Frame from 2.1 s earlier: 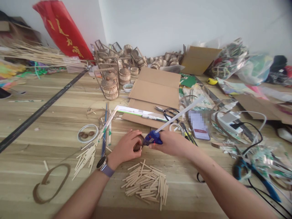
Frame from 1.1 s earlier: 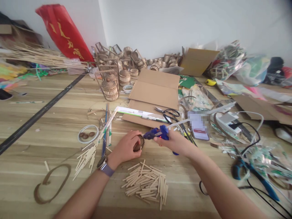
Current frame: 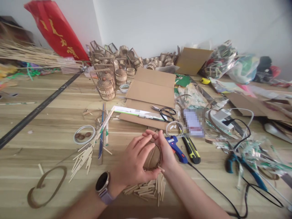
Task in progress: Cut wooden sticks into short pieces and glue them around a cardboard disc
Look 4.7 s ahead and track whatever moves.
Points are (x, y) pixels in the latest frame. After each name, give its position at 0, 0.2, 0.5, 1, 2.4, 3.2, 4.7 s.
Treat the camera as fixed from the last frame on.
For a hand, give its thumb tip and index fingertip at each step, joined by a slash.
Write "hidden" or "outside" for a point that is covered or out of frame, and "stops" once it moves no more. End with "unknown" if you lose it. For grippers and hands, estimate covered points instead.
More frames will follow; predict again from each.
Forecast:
round cardboard disc with rim: (152, 156) (154, 156) (154, 156) (145, 145) (145, 159) (147, 168) (141, 163)
left hand: (157, 165)/(158, 145) (161, 166)/(162, 146) (163, 166)/(161, 149) (141, 141)/(144, 133) (146, 148)/(142, 144) (148, 156)/(148, 151) (140, 151)/(142, 147)
right hand: (160, 128)/(149, 132) (159, 127)/(149, 132) (156, 127)/(148, 135) (166, 133)/(146, 129) (153, 154)/(151, 140) (160, 150)/(156, 152) (153, 146)/(150, 145)

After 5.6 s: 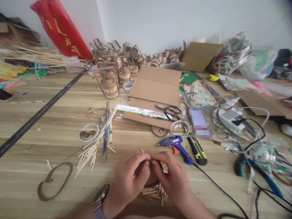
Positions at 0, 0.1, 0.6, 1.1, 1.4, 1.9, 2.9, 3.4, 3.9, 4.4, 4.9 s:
blue hot glue gun: (176, 144) (176, 144) (176, 144) (176, 144) (176, 144) (176, 144) (176, 144) (176, 144) (176, 144) (181, 148) (169, 159)
round cardboard disc with rim: (150, 172) (150, 172) (148, 166) (148, 167) (147, 168) (148, 169) (145, 168) (148, 170) (142, 162) (140, 162) (140, 164)
left hand: (144, 161)/(152, 160) (144, 161)/(152, 160) (148, 164)/(147, 151) (148, 156)/(149, 154) (147, 155)/(148, 157) (147, 157)/(149, 158) (145, 155)/(143, 150) (143, 151)/(153, 153) (138, 145)/(144, 145) (138, 146)/(143, 144) (137, 146)/(142, 146)
right hand: (155, 160)/(150, 159) (154, 159)/(150, 160) (160, 155)/(156, 158) (158, 155)/(155, 158) (156, 156)/(153, 159) (157, 157)/(150, 156) (154, 153)/(147, 150) (154, 152)/(146, 148) (179, 151)/(179, 147) (175, 153)/(176, 150) (163, 160)/(162, 162)

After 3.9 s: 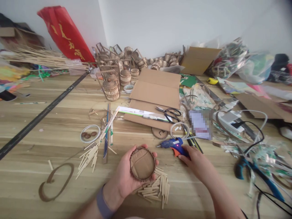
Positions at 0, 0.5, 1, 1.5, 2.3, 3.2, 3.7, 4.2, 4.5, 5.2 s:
blue hot glue gun: (176, 145) (181, 150) (170, 161) (165, 163) (165, 164) (168, 162) (167, 161) (174, 155) (167, 159) (164, 162)
round cardboard disc with rim: (142, 164) (141, 164) (140, 165) (141, 167) (142, 167) (140, 165) (138, 162) (137, 160) (138, 161) (140, 162)
right hand: (179, 153)/(178, 149) (175, 155)/(176, 151) (164, 162)/(162, 164) (160, 163)/(161, 166) (160, 163)/(164, 167) (164, 162)/(166, 167) (165, 161)/(166, 165) (165, 158)/(166, 159) (161, 160)/(162, 161) (165, 161)/(163, 163)

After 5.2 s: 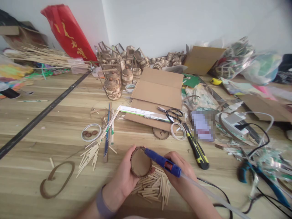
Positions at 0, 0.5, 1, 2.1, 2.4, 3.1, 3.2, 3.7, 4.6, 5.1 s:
blue hot glue gun: (165, 163) (178, 150) (168, 147) stops
round cardboard disc with rim: (141, 162) (142, 164) (143, 169) (148, 179) (148, 177) (147, 176) (147, 175) (147, 177) (148, 181) (150, 184)
left hand: (137, 147)/(142, 147) (138, 148)/(146, 150) (140, 148)/(150, 154) (148, 156)/(158, 161) (146, 154)/(155, 158) (145, 152)/(153, 158) (144, 153)/(152, 159) (143, 153)/(151, 159) (148, 157)/(158, 165) (155, 161)/(161, 171)
right hand: (166, 161)/(164, 164) (168, 153)/(168, 156) (173, 148)/(173, 147) (152, 172)/(145, 154) (155, 172)/(150, 150) (159, 175)/(149, 155) (159, 175)/(149, 155) (159, 174)/(148, 158) (155, 170)/(151, 167) (153, 164)/(153, 167)

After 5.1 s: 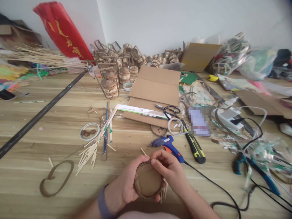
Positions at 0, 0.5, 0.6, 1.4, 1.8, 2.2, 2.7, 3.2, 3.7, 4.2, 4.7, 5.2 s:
round cardboard disc with rim: (148, 179) (150, 163) (149, 166) (151, 173) (149, 176) (148, 176) (148, 176) (148, 176) (146, 172) (144, 156) (138, 145) (136, 142)
left hand: (152, 157)/(159, 166) (155, 158)/(152, 152) (152, 156)/(150, 154) (154, 158)/(152, 158) (156, 160)/(156, 156) (154, 161)/(154, 157) (152, 161)/(152, 157) (152, 162)/(152, 157) (147, 161)/(145, 156) (150, 165)/(146, 140) (138, 156)/(146, 138) (139, 148)/(141, 133)
right hand: (150, 159)/(151, 162) (158, 152)/(161, 156) (156, 154)/(157, 154) (156, 159)/(151, 154) (156, 164)/(145, 159) (157, 168)/(147, 155) (163, 173)/(146, 155) (163, 175)/(146, 155) (164, 162)/(149, 148) (152, 158)/(153, 148) (171, 148)/(172, 148) (174, 149)/(172, 148)

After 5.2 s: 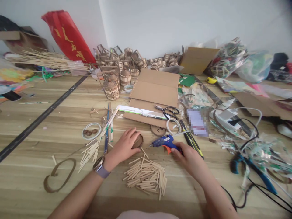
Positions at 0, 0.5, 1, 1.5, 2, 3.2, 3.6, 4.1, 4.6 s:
blue hot glue gun: (166, 143) (173, 144) (159, 150) (157, 149) (157, 150) (157, 150) (157, 150) (165, 135) (166, 135)
right hand: (173, 148)/(171, 148) (168, 150)/(167, 149) (154, 154)/(154, 151) (152, 153)/(154, 152) (152, 153)/(153, 152) (152, 154)/(152, 151) (151, 154)/(152, 151) (166, 138)/(163, 144) (147, 149)/(147, 153)

